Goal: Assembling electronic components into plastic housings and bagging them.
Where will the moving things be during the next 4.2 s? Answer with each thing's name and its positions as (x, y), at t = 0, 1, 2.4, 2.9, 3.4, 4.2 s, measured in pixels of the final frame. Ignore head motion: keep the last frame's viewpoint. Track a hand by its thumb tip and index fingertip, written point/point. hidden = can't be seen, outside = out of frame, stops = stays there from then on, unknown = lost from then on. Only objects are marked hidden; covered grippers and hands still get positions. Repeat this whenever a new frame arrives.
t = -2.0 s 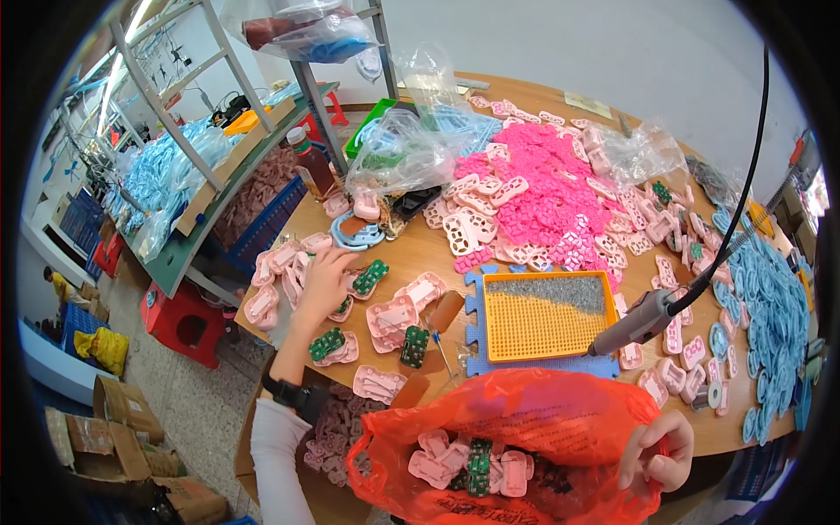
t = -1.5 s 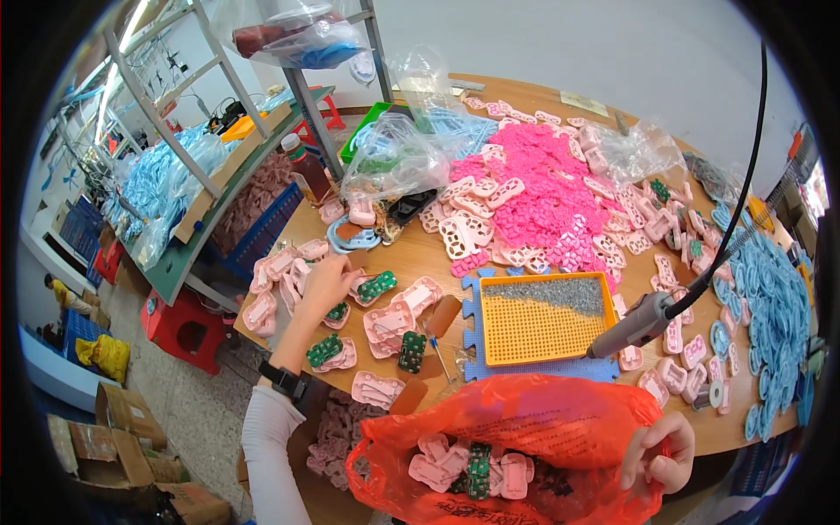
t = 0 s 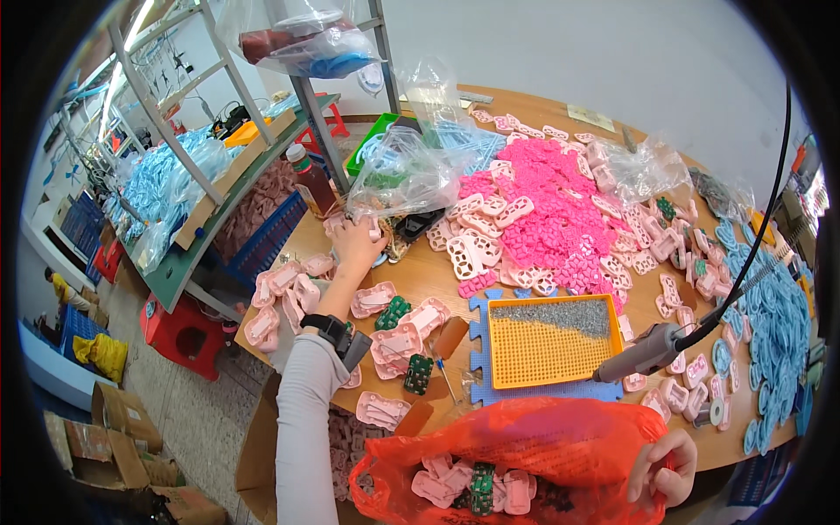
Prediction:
red plastic bag: (512, 459) (518, 482) (500, 452) (508, 479) (516, 490) (530, 496)
pink plastic housing: (369, 227) (317, 316) hidden hidden hidden hidden
pink housing with brown board: (335, 224) (335, 224) (315, 231) (314, 215) (413, 349) (502, 496)
left hand: (384, 241)/(363, 221) (251, 305)/(316, 286) (317, 223)/(318, 209) (308, 227)/(308, 211) (376, 367)/(377, 290) (456, 505)/(472, 480)
right hand: (661, 474)/(653, 454) (665, 495)/(656, 477) (662, 468)/(646, 447) (659, 495)/(649, 472) (663, 500)/(655, 482) (685, 505)/(684, 484)

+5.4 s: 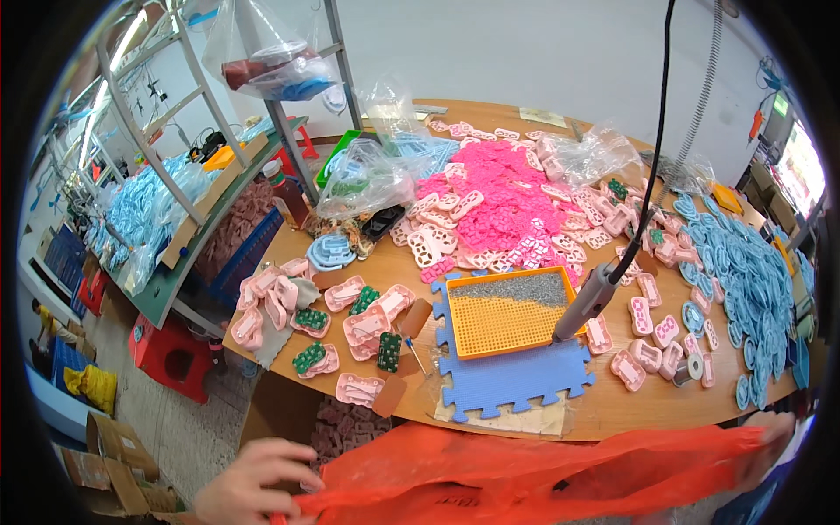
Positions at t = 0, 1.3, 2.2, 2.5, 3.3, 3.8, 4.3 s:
red plastic bag: (518, 475) (480, 466) (495, 477) (502, 483) (495, 417) (684, 417) (697, 510)
left hand: outside/(286, 513) (473, 481)/(489, 476) outside/(519, 476) (488, 498)/(496, 482) (545, 479)/(557, 448) (593, 486)/(612, 454) outside/(576, 523)
right hand: (734, 446)/(732, 433) (494, 488)/(479, 467) (492, 504)/(466, 464) outside/(406, 491) (535, 497)/(547, 439) (686, 469)/(688, 450) (707, 513)/(705, 502)

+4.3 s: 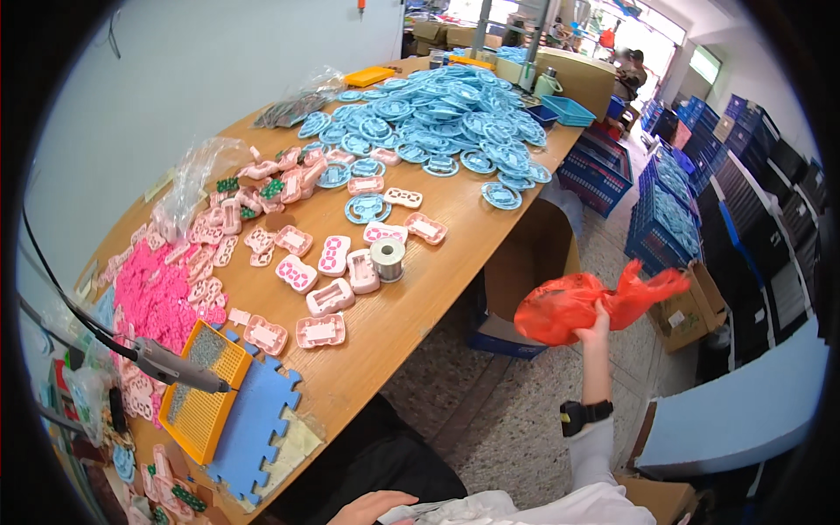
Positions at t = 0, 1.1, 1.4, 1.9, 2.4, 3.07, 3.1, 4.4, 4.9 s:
red plastic bag: (584, 304) (516, 298) (516, 298) (516, 298) hidden hidden hidden hidden hidden
pink housing with green circuit board: (168, 496) (168, 496) (168, 496) (168, 496) (168, 494) (128, 480) (127, 481) (149, 462) (149, 468)
left hand: outside/(410, 501) (328, 512)/(327, 497) (246, 509)/(249, 492) outside (226, 517)/(203, 514) outside outside outside outside
right hand: (598, 295)/(584, 290) (539, 307)/(533, 312) (472, 339)/(468, 346) (235, 502)/(228, 489) (181, 496)/(158, 470) (128, 467)/(128, 459) (127, 468)/(128, 461) (152, 446)/(150, 435) (152, 450)/(153, 442)

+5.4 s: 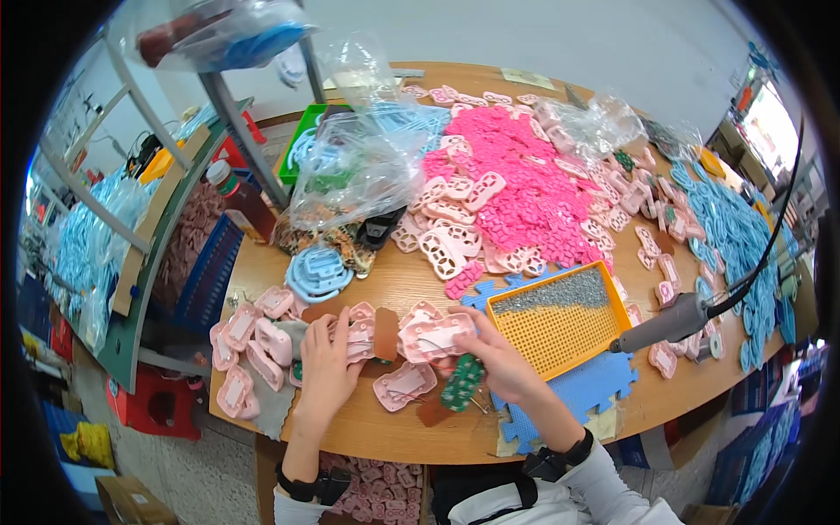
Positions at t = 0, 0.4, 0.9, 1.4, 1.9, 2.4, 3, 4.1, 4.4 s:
clear plastic bag: (354, 171) (354, 171) (362, 127) (432, 183) (651, 507) (587, 502) (585, 490) (593, 481) (587, 478)
pink housing with green circuit board: (436, 337) (412, 350) (423, 355) (422, 364) (422, 364) (422, 364) (410, 332) (578, 468) (578, 468)
pink housing with brown board: (357, 337) (348, 376) stops
pink housing with green circuit board: (334, 369) (334, 343) stops
left hand: (360, 360)/(344, 312) (369, 245)/(350, 192) (321, 81)/(330, 65) (317, 60)/(344, 44) outside outside/(538, 518) (428, 358)/(424, 289) (525, 453)/(528, 417) (426, 405)/(419, 376)
right hand: (457, 336)/(449, 310) (418, 363)/(427, 317) (427, 366)/(439, 319) (581, 346)/(593, 307) (629, 507)/(619, 515) (633, 500)/(617, 508) (636, 499)/(627, 491) (639, 488)/(639, 478) (638, 486)/(636, 477)

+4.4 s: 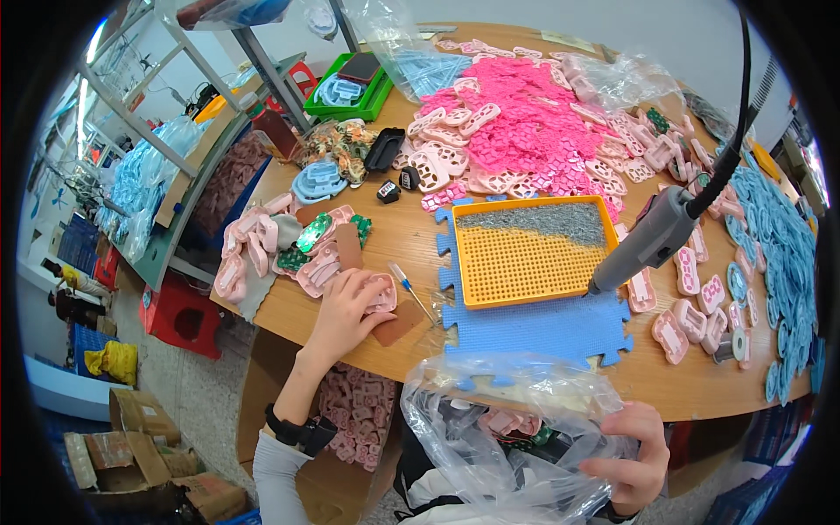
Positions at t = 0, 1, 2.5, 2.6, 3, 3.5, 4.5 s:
clear plastic bag: (509, 436) (535, 434) (525, 436) (516, 440) (512, 438) (516, 432) (501, 427)
pink housing with brown board: (320, 269) (480, 425) hidden hidden hidden hidden hidden
pink housing with brown board: (375, 295) (466, 439) hidden hidden hidden hidden hidden
pink housing with green circuit board: (290, 261) (290, 261) (290, 261) (297, 264) (305, 274) (515, 410) (515, 410)
left hand: (386, 315)/(382, 281) (483, 451)/(489, 377) (407, 382)/(423, 363) (307, 294)/(317, 262) (298, 288)/(307, 253) (461, 389)/(474, 346) (311, 229)/(311, 207)
right hand: (584, 482)/(582, 467) (591, 455)/(582, 451) (603, 473)/(605, 456) (599, 474)/(600, 457) (594, 476)/(594, 455) (590, 473)/(588, 454) (584, 459)/(578, 441)

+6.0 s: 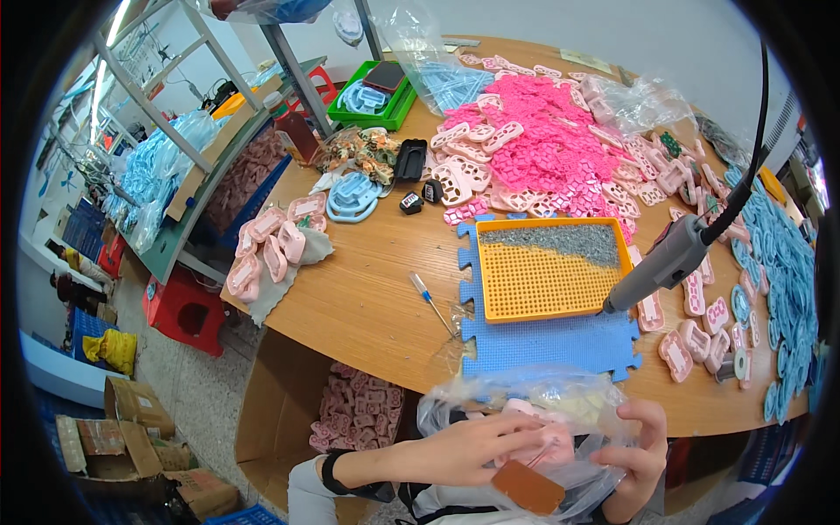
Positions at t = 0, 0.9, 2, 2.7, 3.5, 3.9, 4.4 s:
clear plastic bag: (525, 440) (513, 445) (511, 440) (505, 440) outside outside (270, 339)
pink housing with brown board: (541, 444) (513, 442) (513, 442) hidden hidden hidden hidden
pink housing with green circuit board: (312, 223) (315, 220) (363, 287) (516, 473) hidden hidden hidden
left hand: (515, 467)/(544, 429) (339, 232)/(331, 223) (364, 304)/(356, 298) (477, 473)/(492, 449) outside outside/(333, 482) (413, 393)/(444, 306)
right hand: (588, 471)/(595, 458) (611, 478)/(606, 465) (601, 466)/(597, 454) (603, 474)/(596, 459) outside (352, 504)/(341, 487) (463, 524)/(441, 521)

